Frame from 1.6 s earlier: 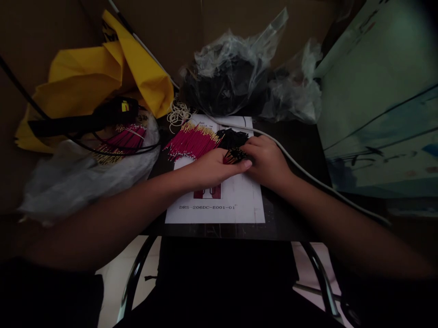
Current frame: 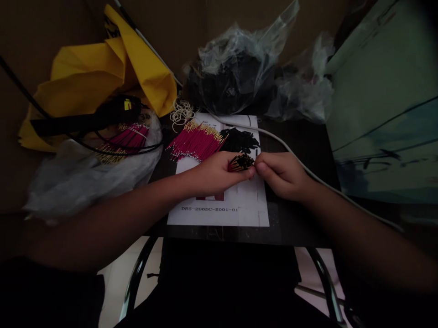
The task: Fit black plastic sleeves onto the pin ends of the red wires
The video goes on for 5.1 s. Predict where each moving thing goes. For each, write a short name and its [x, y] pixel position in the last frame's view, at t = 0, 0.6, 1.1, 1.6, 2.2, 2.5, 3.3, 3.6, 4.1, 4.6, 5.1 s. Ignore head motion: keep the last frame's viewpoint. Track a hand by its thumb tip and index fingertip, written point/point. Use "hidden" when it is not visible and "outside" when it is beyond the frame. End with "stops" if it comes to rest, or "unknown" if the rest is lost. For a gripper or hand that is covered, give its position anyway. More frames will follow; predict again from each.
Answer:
bundle of red wires with black-sleeved pins: [240, 164] [244, 172] [246, 174] [246, 176] [246, 176] [246, 177] [244, 176] [245, 175] [244, 178] [243, 175] [243, 172]
left hand: [256, 174]/[248, 177] [259, 180]/[250, 183] [258, 183]/[250, 185] [256, 184]/[247, 186] [253, 183]/[246, 186] [250, 183]/[247, 186] [251, 182]/[254, 181] [252, 183]/[254, 182] [250, 183]/[254, 184] [252, 180]/[254, 183] [259, 181]/[252, 184]
right hand: [257, 169]/[258, 178] [259, 174]/[260, 177] [268, 174]/[267, 178] [261, 176]/[262, 180] [261, 175]/[261, 181] [259, 178]/[265, 185] [252, 174]/[258, 166] [255, 175]/[248, 158] [252, 177]/[246, 158] [250, 180]/[244, 157] [257, 177]/[255, 155]

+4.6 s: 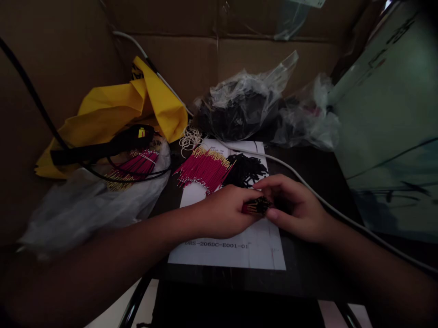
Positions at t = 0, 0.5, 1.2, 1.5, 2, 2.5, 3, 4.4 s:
left hand: [266, 214]/[268, 216] [275, 218]/[267, 220] [269, 218]/[254, 218] [269, 218]/[260, 220] [262, 216]/[264, 212] [278, 225]/[272, 222] [270, 226]/[265, 221] [252, 212]/[262, 210]
right hand: [264, 214]/[257, 188] [272, 212]/[271, 190] [262, 207]/[265, 192] [264, 208]/[264, 193] [273, 210]/[270, 199] [275, 217]/[270, 202] [280, 218]/[273, 206] [273, 201]/[270, 199]

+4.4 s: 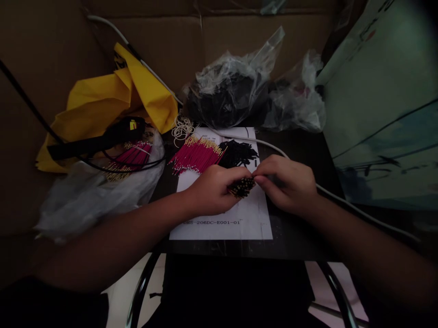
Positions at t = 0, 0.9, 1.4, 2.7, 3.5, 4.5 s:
bundle of red wires with black-sleeved pins: [241, 187] [244, 191] [244, 191] [232, 167] [237, 171] [240, 177]
left hand: [240, 192]/[249, 189] [246, 198]/[237, 201] [246, 198]/[237, 201] [243, 171]/[232, 178] [236, 177]/[238, 171] [234, 184]/[241, 176]
right hand: [257, 180]/[255, 179] [262, 184]/[260, 185] [261, 187]/[259, 188] [249, 172]/[248, 166] [247, 172]/[247, 174] [250, 176]/[246, 177]

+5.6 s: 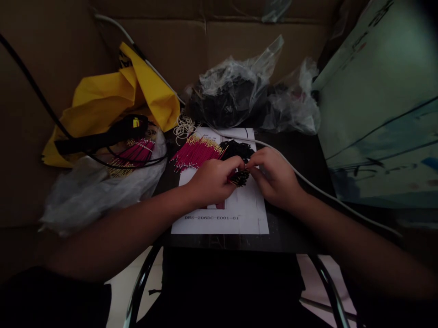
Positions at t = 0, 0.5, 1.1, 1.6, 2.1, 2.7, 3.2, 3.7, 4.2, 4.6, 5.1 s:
bundle of red wires with black-sleeved pins: [238, 177] [238, 173] [237, 173] [239, 181] [240, 179] [239, 180] [239, 179] [239, 178] [240, 179] [241, 182] [241, 186]
small black plastic sleeve: hidden hidden hidden [258, 161] [247, 187] hidden hidden hidden hidden hidden hidden
left hand: [237, 180]/[242, 176] [238, 177]/[243, 172] [238, 176]/[243, 172] [250, 182]/[234, 184] [236, 182]/[231, 181] [234, 182]/[231, 179] [233, 181]/[230, 178] [233, 180]/[230, 178] [233, 182]/[231, 177] [235, 184]/[232, 179] [234, 186]/[233, 179]
right hand: [252, 170]/[248, 170] [252, 168]/[250, 167] [252, 169]/[247, 164] [264, 166]/[263, 164] [252, 191]/[252, 191] [249, 190]/[251, 192] [248, 189]/[251, 191] [246, 191]/[249, 189] [245, 193]/[250, 194] [243, 198]/[251, 182] [240, 201]/[238, 173]

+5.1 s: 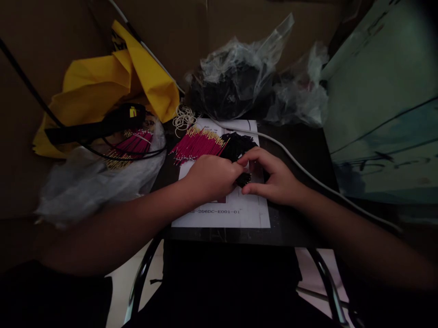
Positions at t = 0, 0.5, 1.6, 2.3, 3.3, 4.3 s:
bundle of red wires with black-sleeved pins: [242, 179] [243, 178] [228, 152] [238, 166] [238, 170] [234, 185]
left hand: [235, 180]/[234, 173] [234, 176]/[233, 173] [245, 147]/[227, 163] [237, 167]/[231, 170] [232, 171]/[233, 165] [240, 201]/[227, 181]
right hand: [242, 194]/[241, 166] [247, 187]/[239, 163] [241, 175]/[238, 169] [239, 169]/[243, 172] [248, 171]/[249, 172] [250, 171]/[249, 170]

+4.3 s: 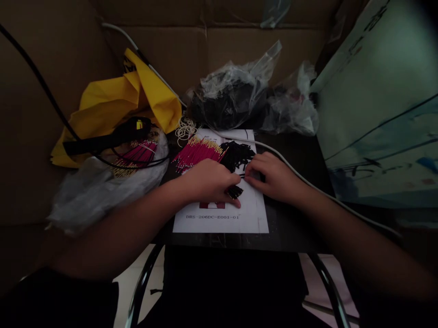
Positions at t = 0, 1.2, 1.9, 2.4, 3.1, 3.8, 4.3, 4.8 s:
bundle of red wires with black-sleeved pins: [233, 191] [236, 178] [237, 188] [237, 193] [235, 191] [232, 187] [231, 181] [233, 185]
small black plastic sleeve: [242, 176] [244, 170] [251, 169] hidden hidden hidden hidden hidden
left hand: [239, 206]/[227, 188] [236, 177]/[235, 177] [244, 179]/[243, 172] [242, 179]/[245, 174] [240, 181]/[245, 171] [239, 176]/[241, 169] [239, 173]/[232, 171] [242, 176]/[238, 169]
right hand: [248, 178]/[247, 177] [249, 170]/[247, 171] [254, 175]/[253, 168] [255, 194]/[245, 187] [249, 195]/[240, 184] [241, 194]/[234, 182] [240, 189]/[234, 179] [241, 191]/[238, 181]

